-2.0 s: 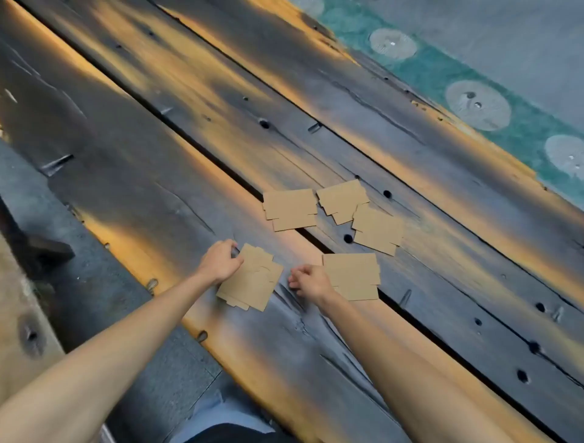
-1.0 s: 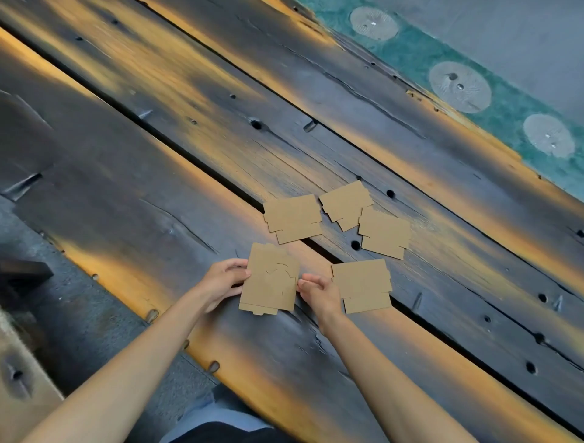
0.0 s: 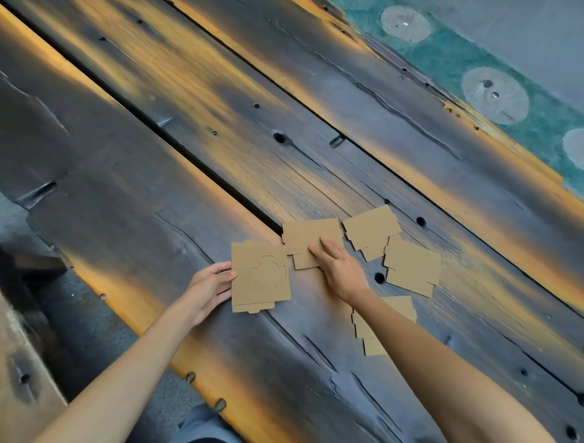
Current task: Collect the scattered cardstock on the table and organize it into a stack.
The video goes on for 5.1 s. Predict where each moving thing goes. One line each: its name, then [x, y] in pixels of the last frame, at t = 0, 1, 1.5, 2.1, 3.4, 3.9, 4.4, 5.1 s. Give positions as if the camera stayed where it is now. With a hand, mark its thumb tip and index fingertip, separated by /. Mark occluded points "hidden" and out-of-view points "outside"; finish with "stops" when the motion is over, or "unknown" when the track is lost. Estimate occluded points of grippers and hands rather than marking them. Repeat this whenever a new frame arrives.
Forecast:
stack of brown cardstock: [260, 276] [312, 298] [326, 315] [322, 312] [350, 340] [354, 324] [341, 293] [332, 275]
brown cardstock piece: [312, 241] [327, 293] [326, 309] [321, 306] hidden hidden hidden hidden
brown cardstock piece: [387, 320] [387, 320] [381, 321] [370, 316] [363, 313] [346, 309] [334, 287] [325, 273]
left hand: [234, 276]/[238, 267] [294, 281]/[300, 273] [309, 308]/[314, 297] [306, 307]/[310, 295] [341, 321]/[346, 307] [333, 317]/[340, 300] [324, 291]/[329, 276] [315, 271]/[323, 261]
right hand: [325, 262]/[312, 245] [356, 308]/[359, 293] [399, 330]/[398, 324] [408, 345]/[418, 338] [399, 356]/[400, 341] [370, 366]/[365, 341] [409, 301]/[403, 290] [403, 277]/[417, 245]

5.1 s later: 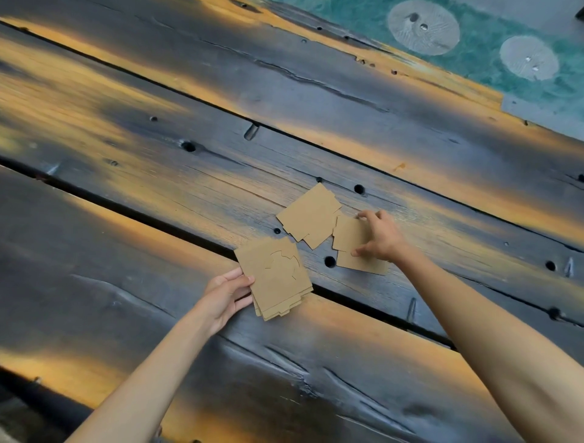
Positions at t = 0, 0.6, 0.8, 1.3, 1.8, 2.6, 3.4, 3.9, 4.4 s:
stack of brown cardstock: [274, 278] [290, 295] [287, 313] [282, 320] [283, 324] [251, 292] [249, 270] [260, 294] [270, 330]
brown cardstock piece: [274, 274] [290, 288] hidden hidden hidden hidden hidden hidden hidden
brown cardstock piece: [358, 243] [343, 256] [307, 284] [288, 305] [286, 310] [254, 288] [250, 268] [262, 289] hidden
brown cardstock piece: [309, 215] [309, 215] [309, 215] [309, 215] [309, 215] [308, 212] [321, 224] [295, 254] [282, 300]
left hand: [254, 281]/[261, 267] [272, 295]/[278, 279] [283, 311]/[286, 290] [271, 334]/[272, 298] [271, 342]/[278, 305] [232, 299]/[238, 282] [232, 279]/[236, 265] [242, 296]/[248, 281] [251, 320]/[262, 298]
right hand: [352, 253]/[359, 216] [351, 274]/[348, 251] [314, 306]/[304, 281] [273, 341]/[265, 315] [272, 349]/[263, 314] [306, 233]/[312, 213] [325, 225]/[345, 205] [314, 276]/[300, 258] [300, 352]/[271, 337]

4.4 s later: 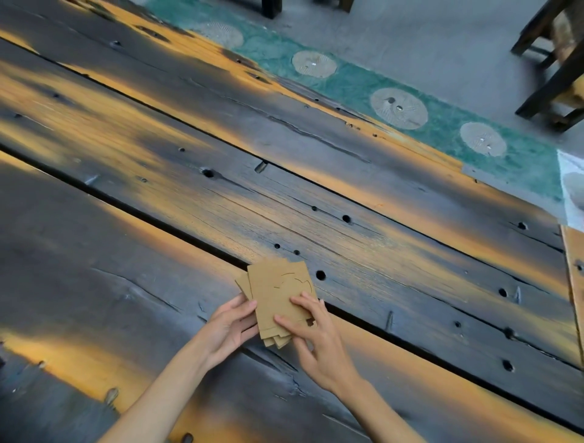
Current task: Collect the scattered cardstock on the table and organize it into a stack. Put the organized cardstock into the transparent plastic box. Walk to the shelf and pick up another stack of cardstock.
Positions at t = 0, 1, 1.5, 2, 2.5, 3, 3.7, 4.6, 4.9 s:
stack of brown cardstock: [277, 304] [360, 374] outside outside outside outside outside stops
brown cardstock piece: [282, 297] [359, 369] outside outside outside outside hidden hidden hidden
left hand: [259, 304]/[267, 291] [338, 364]/[338, 350] outside/[413, 425] outside outside outside outside/[491, 428] outside outside
right hand: [298, 332]/[276, 315] [379, 399]/[398, 369] outside/[482, 437] outside outside outside outside outside outside

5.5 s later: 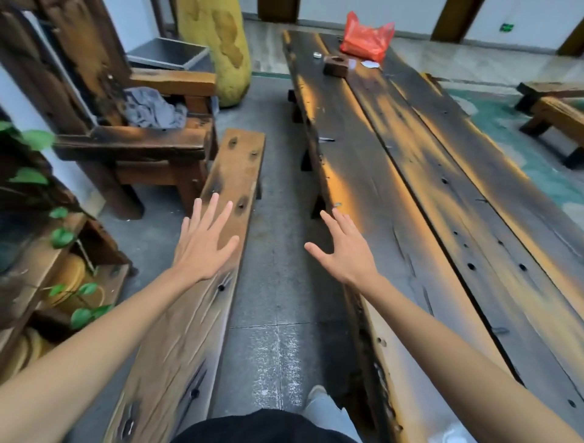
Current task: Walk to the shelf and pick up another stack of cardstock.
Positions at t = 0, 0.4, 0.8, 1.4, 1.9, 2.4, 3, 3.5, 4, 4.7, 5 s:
left hand: [235, 238]/[228, 204] [176, 232]/[157, 199] [118, 217]/[84, 183] outside outside unknown
right hand: [309, 242]/[326, 211] [257, 212]/[266, 182] [206, 188]/[207, 156] [81, 157]/[71, 119] outside outside outside outside outside outside outside

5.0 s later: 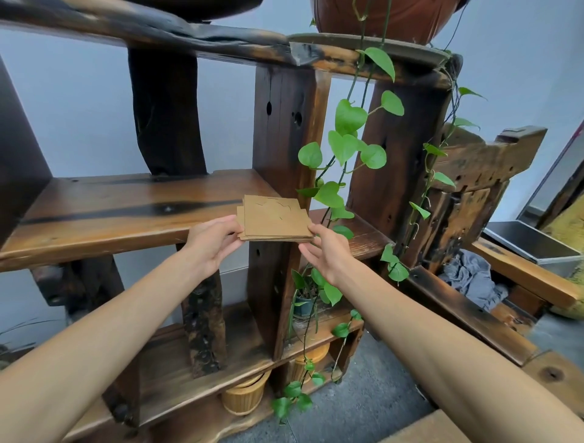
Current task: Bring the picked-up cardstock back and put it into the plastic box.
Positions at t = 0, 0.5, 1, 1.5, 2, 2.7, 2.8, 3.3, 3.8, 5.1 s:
stack of brown cardstock: [275, 219] [291, 230] [362, 251] [482, 325] outside hidden hidden hidden hidden hidden
left hand: [243, 229]/[244, 217] [258, 242]/[259, 229] [326, 262]/[329, 247] [435, 327]/[438, 310] outside outside outside unknown
right hand: [309, 228]/[308, 229] [326, 243]/[327, 241] [403, 269]/[399, 264] [540, 364]/[539, 358] outside unknown

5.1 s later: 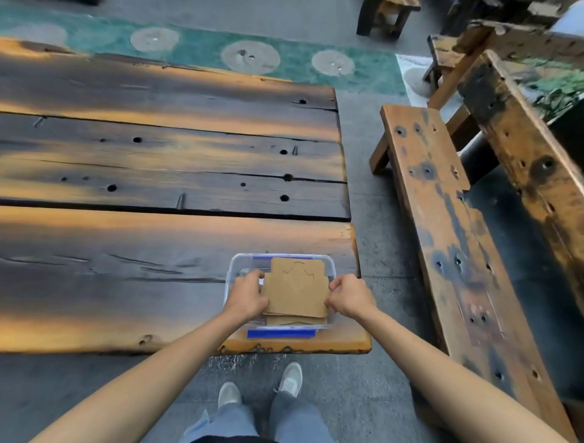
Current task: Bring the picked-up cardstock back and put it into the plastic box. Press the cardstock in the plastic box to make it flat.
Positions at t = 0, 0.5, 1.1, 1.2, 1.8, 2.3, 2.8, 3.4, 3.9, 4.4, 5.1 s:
stack of brown cardstock: [296, 290] [296, 295] [292, 297] [292, 297] [292, 299] [292, 299] [293, 300] [294, 300] [295, 300] [297, 302] [299, 304]
left hand: [261, 295]/[263, 279] [258, 304]/[256, 296] [284, 287]/[277, 259] [285, 288]/[278, 259] [284, 286]/[282, 273] [287, 288]/[282, 280] [284, 283]/[281, 271] [290, 286]/[284, 289] [295, 291]/[282, 292] [294, 297]/[279, 296] [298, 290]/[288, 282]
right hand: [330, 303]/[330, 296] [329, 302]/[330, 295] [293, 291]/[296, 264] [292, 295]/[298, 262] [291, 303]/[299, 272] [290, 306]/[300, 280] [289, 305]/[300, 283] [296, 285]/[300, 260] [296, 286]/[308, 262] [298, 288]/[307, 264] [291, 301]/[301, 281]

